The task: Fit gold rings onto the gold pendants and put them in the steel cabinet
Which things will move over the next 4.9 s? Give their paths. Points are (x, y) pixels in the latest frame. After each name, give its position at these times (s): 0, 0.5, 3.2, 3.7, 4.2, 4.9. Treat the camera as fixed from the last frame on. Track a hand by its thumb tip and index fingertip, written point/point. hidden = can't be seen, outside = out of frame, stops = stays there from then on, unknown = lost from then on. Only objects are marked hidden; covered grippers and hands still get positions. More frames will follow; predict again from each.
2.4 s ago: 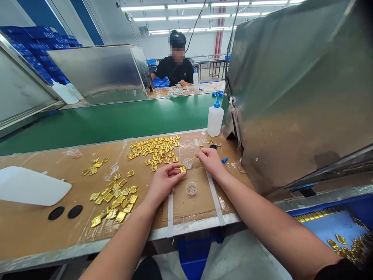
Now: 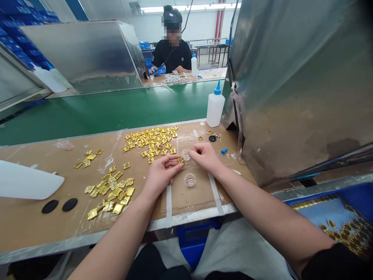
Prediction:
square gold pendant: (181, 160) (180, 160) hidden hidden (177, 156) (205, 202)
small gold ring: hidden hidden hidden hidden (365, 196) (288, 180)

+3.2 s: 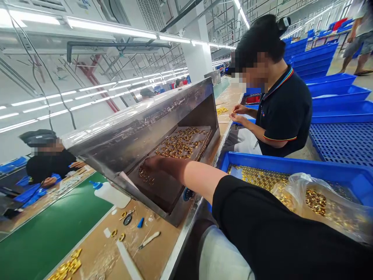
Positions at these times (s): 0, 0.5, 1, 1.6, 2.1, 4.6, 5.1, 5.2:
small gold ring: hidden hidden (147, 228) (99, 271) outside hidden hidden hidden

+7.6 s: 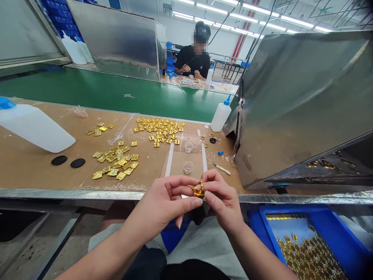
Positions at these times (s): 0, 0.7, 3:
square gold pendant: (198, 192) (201, 199) (191, 131)
small gold ring: (201, 187) (203, 192) (191, 129)
left hand: (205, 200)/(202, 186) (207, 214)/(192, 176) (198, 134)/(192, 132)
right hand: (205, 196)/(196, 190) (199, 206)/(198, 199) unknown

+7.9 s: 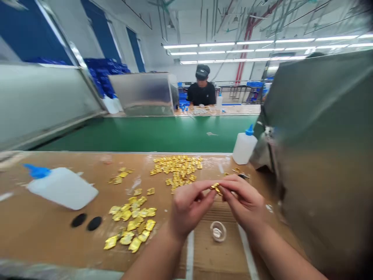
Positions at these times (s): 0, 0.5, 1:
square gold pendant: (216, 187) (212, 180) (177, 195)
small gold ring: (217, 190) (214, 182) hidden
left hand: (215, 193)/(220, 184) (215, 187)/(213, 177) (184, 196)/(184, 195)

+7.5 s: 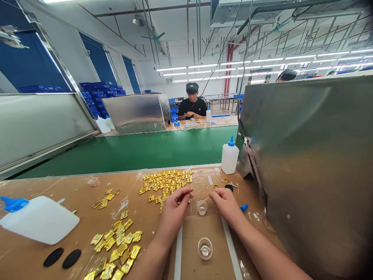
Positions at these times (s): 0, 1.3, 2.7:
thin wooden toothpick: (206, 199) (206, 202) (197, 215)
square gold pendant: (190, 194) (186, 214) (192, 221)
left hand: (191, 193)/(194, 190) (194, 217)/(192, 206) (201, 226)/(191, 220)
right hand: (211, 193)/(219, 201) (211, 195)/(219, 200) (201, 207)/(214, 215)

